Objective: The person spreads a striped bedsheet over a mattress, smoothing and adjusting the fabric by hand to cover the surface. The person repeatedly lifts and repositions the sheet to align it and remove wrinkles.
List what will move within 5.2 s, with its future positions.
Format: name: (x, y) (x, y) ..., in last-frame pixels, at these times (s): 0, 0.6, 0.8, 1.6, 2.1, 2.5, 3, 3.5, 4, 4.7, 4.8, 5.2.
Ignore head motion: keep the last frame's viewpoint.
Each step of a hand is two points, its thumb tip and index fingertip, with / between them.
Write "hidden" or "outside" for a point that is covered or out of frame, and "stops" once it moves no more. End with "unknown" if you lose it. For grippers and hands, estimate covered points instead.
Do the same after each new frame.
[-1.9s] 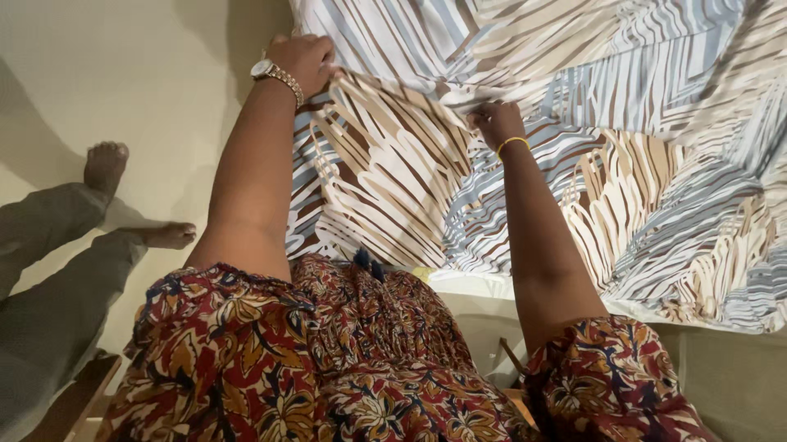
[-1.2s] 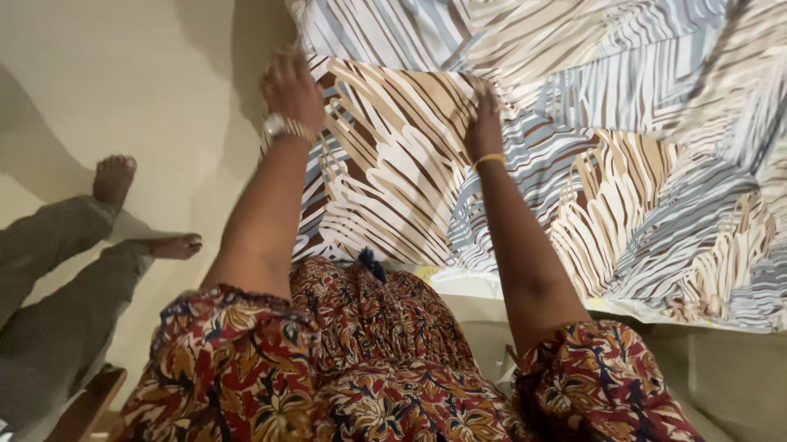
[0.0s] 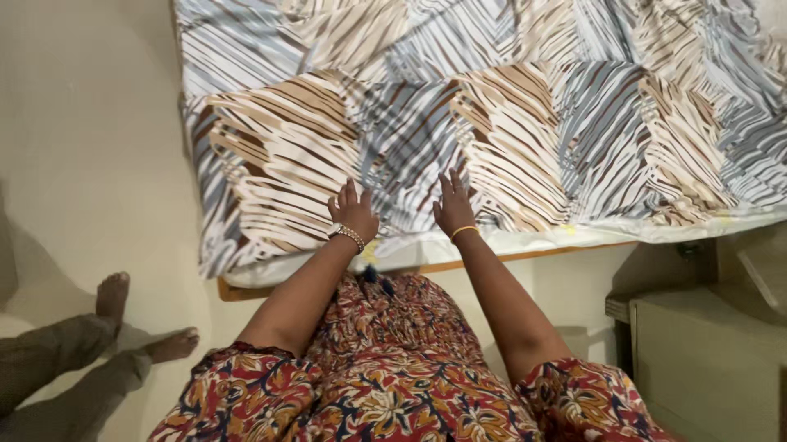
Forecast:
striped bedsheet: (486, 104) (486, 104) (486, 104) (486, 104) (425, 111) (420, 110) (416, 123) (420, 117) (465, 102) (460, 206) stops
left hand: (375, 217)/(365, 190) (383, 207)/(370, 177) (380, 210)/(360, 181) (380, 120)/(386, 108) (344, 101)/(336, 94) (330, 111)/(311, 118) unknown
right hand: (435, 202)/(442, 173) (452, 200)/(459, 171) (453, 186)/(461, 160) (452, 97)/(448, 91) (454, 82)/(449, 78) (457, 79)/(457, 76) (461, 70)/(461, 71) (466, 83)/(470, 58) (448, 170)/(452, 144) (456, 213)/(459, 195) (457, 212)/(462, 193) (467, 205)/(468, 185)

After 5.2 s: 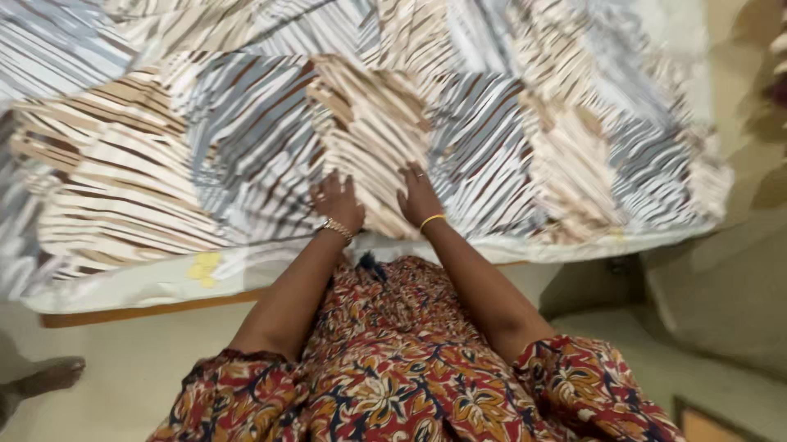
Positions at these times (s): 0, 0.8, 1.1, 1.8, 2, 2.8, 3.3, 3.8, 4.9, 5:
striped bedsheet: (357, 110) (357, 110) (357, 110) (357, 110) (357, 110) (357, 110) (357, 110) (325, 88) (333, 108) (333, 107)
left hand: (364, 207)/(349, 177) (357, 211)/(340, 182) (356, 214)/(339, 185) (347, 207)/(329, 182) (349, 205)/(329, 182) (343, 185)/(327, 163) (329, 88)/(334, 82) (316, 72)/(313, 59) (300, 53)/(297, 41) (304, 67)/(294, 34)
right hand: (401, 191)/(402, 172) (406, 191)/(410, 172) (414, 200)/(418, 180) (410, 186)/(412, 167) (414, 179)/(412, 160) (431, 128)/(431, 109) (444, 90)/(446, 77) (456, 69)/(455, 49) (472, 27)/(473, 22) (471, 30)/(470, 17)

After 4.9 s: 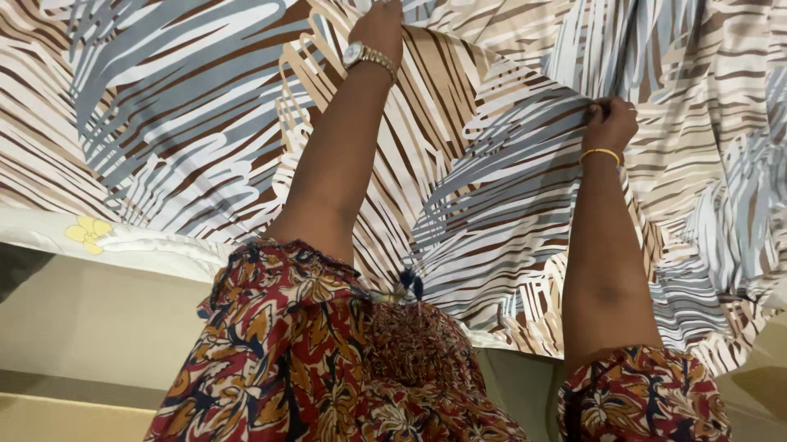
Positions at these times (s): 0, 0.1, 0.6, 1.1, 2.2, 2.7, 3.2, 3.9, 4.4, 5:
striped bedsheet: (400, 141) (401, 140) (402, 144) (376, 160) stops
left hand: (388, 23)/(393, 5) (385, 43)/outside (387, 226)/(386, 176) (369, 230)/(348, 184) (359, 280)/(351, 233) (361, 284)/(348, 238) (358, 293)/(341, 247) (368, 299)/(352, 256) (366, 293)/(357, 252) (357, 289)/(347, 252)
right hand: (596, 108)/(601, 105) (592, 110)/(602, 98) (490, 195)/(506, 165) (443, 248)/(440, 238) (461, 310)/(467, 299) (461, 310)/(470, 298) (472, 300)/(482, 287) (476, 307)/(485, 294) (475, 314)/(483, 304) (472, 323)/(482, 315)

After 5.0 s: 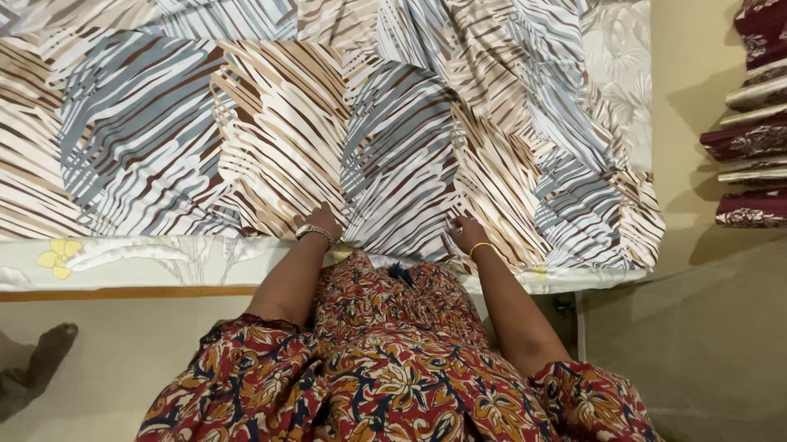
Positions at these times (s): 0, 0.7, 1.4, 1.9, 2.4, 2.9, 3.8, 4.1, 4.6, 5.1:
striped bedsheet: (314, 129) (314, 129) (314, 129) (314, 129) (314, 129) (336, 112) (350, 121) (343, 129) (324, 117) (347, 132)
left hand: (340, 228)/(325, 206) (336, 224)/(325, 206) (353, 217)/(342, 203) (366, 205)/(353, 190) (365, 151)/(358, 134) (368, 95)/(367, 86) (360, 72)/(361, 62) (366, 87)/(360, 63) (385, 171)/(367, 143) (404, 219)/(397, 192)
right hand: (444, 230)/(452, 223) (446, 230)/(455, 221) (457, 210)/(463, 206) (456, 191)/(462, 186) (471, 150)/(475, 147) (477, 135)/(475, 126) (513, 84)/(514, 82) (490, 104)/(492, 84) (464, 171)/(470, 142) (478, 213)/(490, 188)

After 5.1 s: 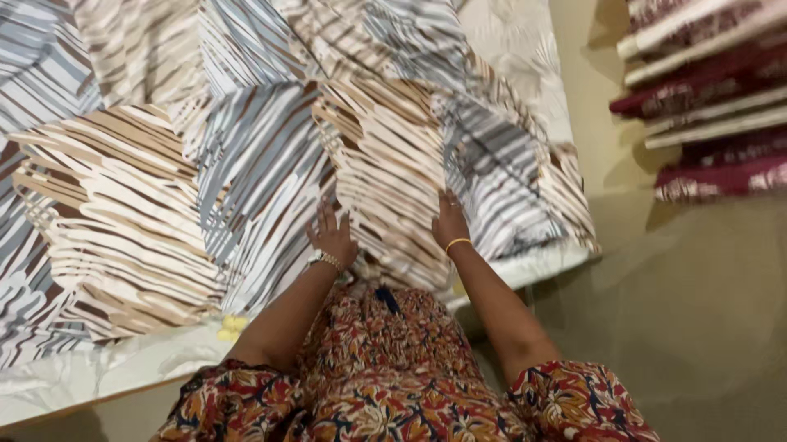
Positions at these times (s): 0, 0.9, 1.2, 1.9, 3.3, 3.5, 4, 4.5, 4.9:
striped bedsheet: (258, 166) (258, 166) (258, 166) (258, 166) (303, 198) (309, 201) (317, 193) (333, 187) (335, 193)
left hand: (356, 244)/(344, 216) (385, 265)/(374, 236) (406, 266)/(393, 239) (414, 272)/(406, 242) (433, 248)/(422, 229) (431, 249)/(423, 240) (445, 244)/(431, 236) (429, 118)/(435, 100) (396, 126)/(383, 96)
right hand: (436, 219)/(442, 190) (488, 268)/(504, 247) (506, 260)/(518, 239) (517, 270)/(535, 253) (531, 183)/(537, 169) (522, 163)/(528, 148) (532, 136)/(533, 134) (558, 105)/(551, 91) (555, 101)/(555, 96)

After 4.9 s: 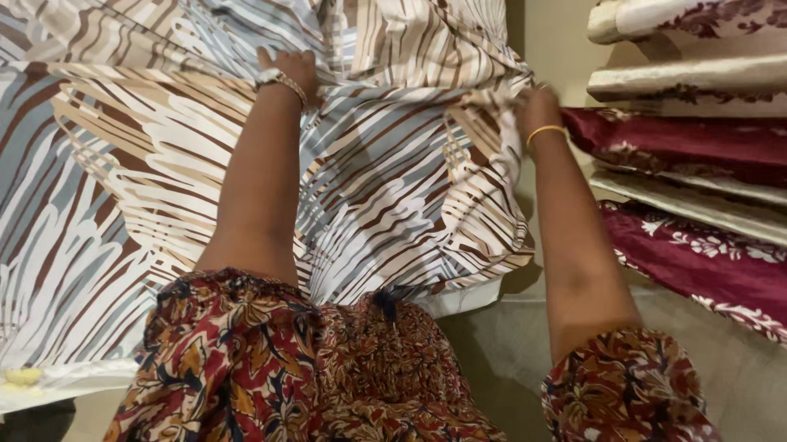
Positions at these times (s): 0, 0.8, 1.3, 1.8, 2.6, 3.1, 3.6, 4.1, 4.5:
striped bedsheet: (240, 172) (211, 197) (217, 210) (197, 246) (187, 203) (186, 204) (187, 208) (191, 213) (199, 236)
left hand: (322, 102)/(310, 62) (289, 141)/(261, 104) (264, 306)/(257, 305) (245, 356)/(242, 360) (109, 223)/(130, 244) (262, 251)/(257, 230) (280, 265)/(273, 242) (210, 241)/(206, 208) (191, 296)/(194, 290)
right hand: (518, 103)/(520, 97) (469, 150)/(478, 125) (479, 285)/(477, 288) (447, 318)/(439, 324) (442, 217)/(445, 221) (451, 231)/(472, 225) (492, 224)/(493, 226) (473, 253)/(480, 252) (506, 303)/(489, 287)

